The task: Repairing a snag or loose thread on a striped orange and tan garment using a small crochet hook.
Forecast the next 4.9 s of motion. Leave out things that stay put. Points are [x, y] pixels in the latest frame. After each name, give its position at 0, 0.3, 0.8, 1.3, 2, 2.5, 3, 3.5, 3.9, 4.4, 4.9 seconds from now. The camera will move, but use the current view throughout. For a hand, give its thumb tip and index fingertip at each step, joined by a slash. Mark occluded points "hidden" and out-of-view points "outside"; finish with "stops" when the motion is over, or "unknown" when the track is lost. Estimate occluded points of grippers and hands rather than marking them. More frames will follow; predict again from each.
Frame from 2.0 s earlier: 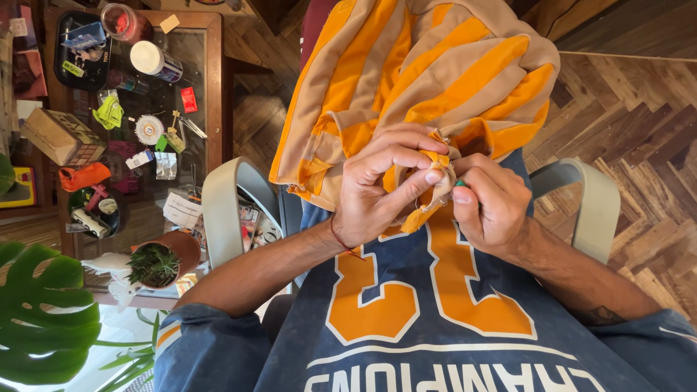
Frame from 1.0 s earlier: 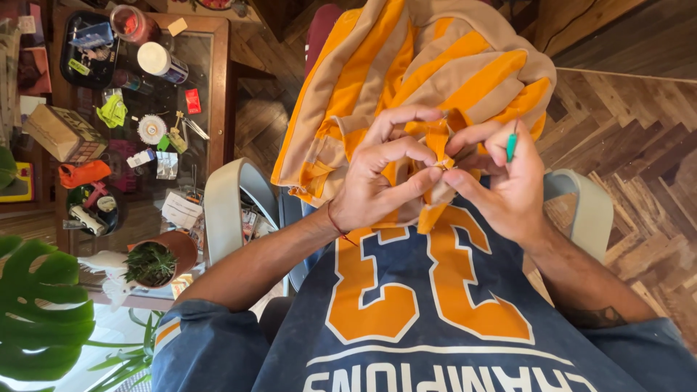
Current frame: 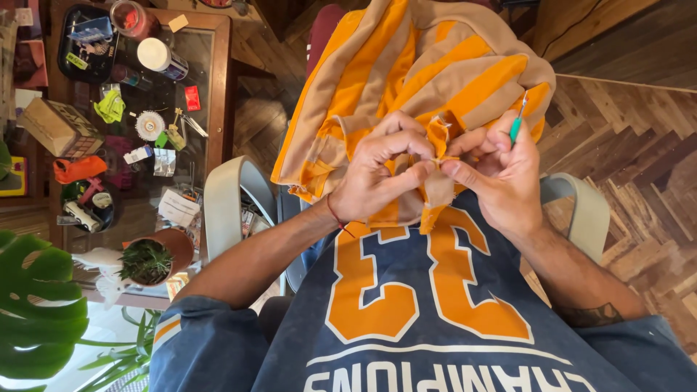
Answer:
orange and tan striped garment: [416, 103] [418, 104] [421, 103] [422, 103] [429, 101] [431, 101] [428, 101] stops
small green-handled crochet hook: [516, 127] [531, 134] [537, 139] [502, 131] [471, 197] [461, 184] [463, 175] [517, 156] [520, 141] [526, 153] [516, 120]
left hand: [436, 165]/[433, 164] [436, 162]/[436, 156] [439, 157]/[443, 151] [449, 180]/[446, 173] [448, 176]/[441, 166] [450, 179]/[444, 171] [452, 182]/[446, 172] [445, 171]/[443, 163] [435, 171]/[434, 168] [441, 163]/[437, 158] [443, 164]/[441, 158]
right hand: [447, 160]/[501, 151] [450, 164]/[512, 152] [453, 164]/[513, 155] [473, 164]/[491, 155] [455, 189]/[467, 205] [461, 184]/[460, 193] [467, 173]/[456, 194] [466, 171]/[507, 179] [453, 161]/[506, 163] [446, 162]/[505, 169] [452, 157]/[503, 145]

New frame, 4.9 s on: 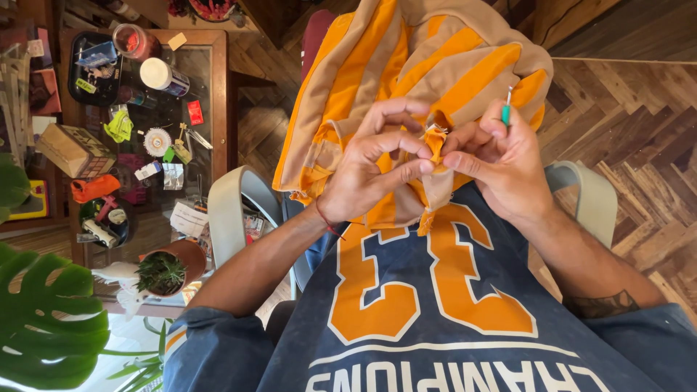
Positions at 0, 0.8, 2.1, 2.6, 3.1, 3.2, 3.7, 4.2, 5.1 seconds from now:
orange and tan striped garment: [415, 106] [414, 101] [413, 100] [415, 104] [414, 104] [414, 105] [417, 101] [422, 103] [428, 118]
small green-handled crochet hook: [505, 113] [453, 180] [446, 160] [497, 137] [502, 149] [508, 147] [473, 167] [444, 204] [423, 216]
left hand: [432, 163]/[430, 157] [428, 158]/[426, 147] [424, 152]/[425, 144] [421, 158]/[417, 155] [426, 152]/[427, 146] [429, 156]/[425, 149] [427, 156]/[426, 150] [425, 183]/[423, 177] [406, 200]/[403, 194]
right hand: [444, 154]/[494, 139] [445, 172]/[450, 184] [450, 160]/[449, 181] [435, 152]/[489, 161] [431, 153]/[486, 168] [435, 152]/[492, 169] [477, 165]/[468, 180] [441, 209]/[445, 228] [421, 215]/[436, 238]

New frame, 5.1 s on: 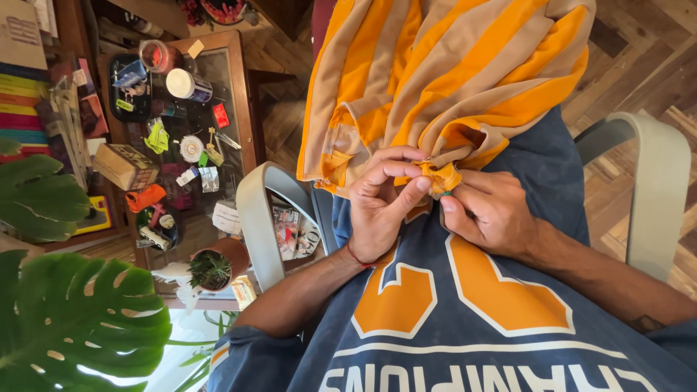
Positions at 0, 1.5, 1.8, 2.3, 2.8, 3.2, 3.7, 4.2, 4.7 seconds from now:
small green-handled crochet hook: [445, 194] [451, 179] [507, 161] [516, 145] [518, 171] [516, 162] [514, 131] [462, 203] [456, 199]
left hand: [426, 179]/[421, 172] [444, 187]/[438, 179] [426, 177]/[420, 172] [429, 178]/[423, 175] [444, 184]/[437, 175] [427, 172]/[423, 177] [447, 196]/[447, 188] [429, 186]/[429, 174] [433, 188]/[431, 175]
right hand: [442, 193]/[462, 215] [455, 178]/[454, 206] [494, 163]/[494, 181] [451, 176]/[504, 177] [449, 177]/[509, 193] [442, 185]/[500, 186] [450, 155]/[506, 160] [453, 205]/[461, 211] [449, 203]/[460, 210]

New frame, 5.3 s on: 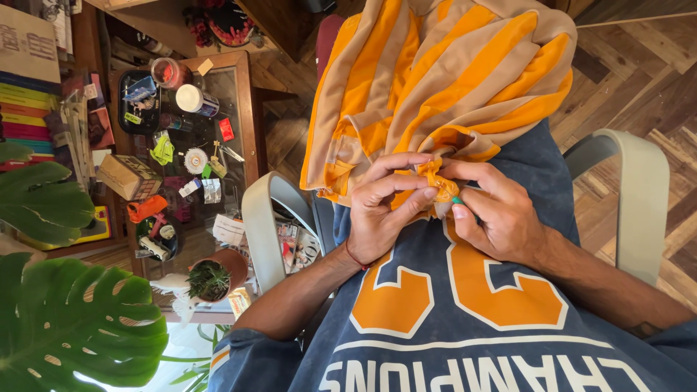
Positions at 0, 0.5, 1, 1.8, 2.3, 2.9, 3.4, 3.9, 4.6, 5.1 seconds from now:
small green-handled crochet hook: [456, 200] [456, 195] [453, 189] [514, 159] [494, 188] [501, 161] [452, 198] [451, 197] [456, 190] [455, 182]
left hand: [432, 189]/[432, 177] [441, 193]/[437, 181] [443, 193]/[443, 186] [435, 190]/[433, 185] [439, 188]/[431, 181] [440, 189]/[436, 183] [430, 183]/[426, 174] [431, 181]/[427, 174] [436, 182]/[434, 174] [447, 192]/[440, 183]
right hand: [453, 201]/[460, 214] [454, 197]/[455, 210] [455, 191]/[454, 204] [453, 181]/[513, 189] [435, 187]/[490, 209] [450, 185]/[499, 189] [442, 197]/[454, 211] [442, 197]/[455, 208] [449, 192]/[449, 204] [454, 187]/[450, 203]

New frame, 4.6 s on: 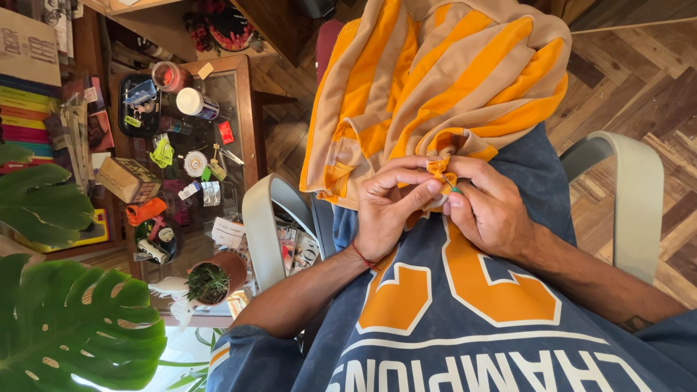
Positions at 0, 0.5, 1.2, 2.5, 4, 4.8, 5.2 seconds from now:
orange and tan striped garment: [433, 98] [431, 99] [432, 98] [427, 98] [429, 99] [435, 96] [471, 99]
small green-handled crochet hook: [455, 189] [455, 182] [501, 152] [478, 180] [487, 166] [490, 170] [500, 166]
left hand: [436, 182]/[434, 174] [447, 192]/[440, 182] [424, 177]/[420, 175] [432, 178]/[431, 173] [439, 186]/[435, 179] [439, 183]/[432, 178] [448, 202]/[443, 201]
right hand: [449, 191]/[449, 204] [454, 186]/[450, 202] [447, 176]/[499, 182] [446, 187]/[464, 192] [444, 183]/[490, 195] [438, 182]/[453, 175] [448, 190]/[497, 194]

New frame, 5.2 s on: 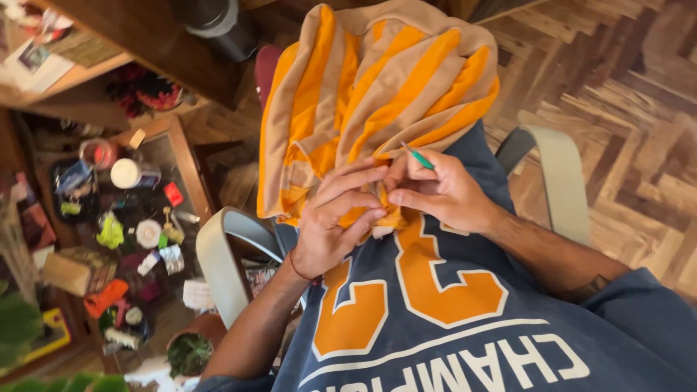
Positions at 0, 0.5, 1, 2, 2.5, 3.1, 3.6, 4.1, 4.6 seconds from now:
orange and tan striped garment: [376, 112] [479, 102] [531, 135] [569, 183] [553, 160] [526, 140] [521, 135] [510, 126] [497, 119]
small green-handled crochet hook: [421, 159] [446, 186] [471, 207] [499, 239] [484, 235] [468, 225] [470, 220] [468, 215] [462, 215]
left hand: [387, 206]/[383, 206] [423, 172]/[419, 173] [464, 181]/[462, 182] [498, 217]/[494, 213] [499, 212]/[496, 203] [482, 207]/[481, 199] [477, 201]/[478, 196] [473, 198]/[474, 193] [471, 205]/[471, 198]
right hand: [387, 194]/[428, 184] [446, 189]/[444, 198] [470, 210]/[470, 225] [499, 236]/[487, 264] [481, 234]/[470, 254] [464, 221]/[460, 249] [467, 216]/[460, 239] [467, 210]/[458, 233] [461, 215]/[454, 238]

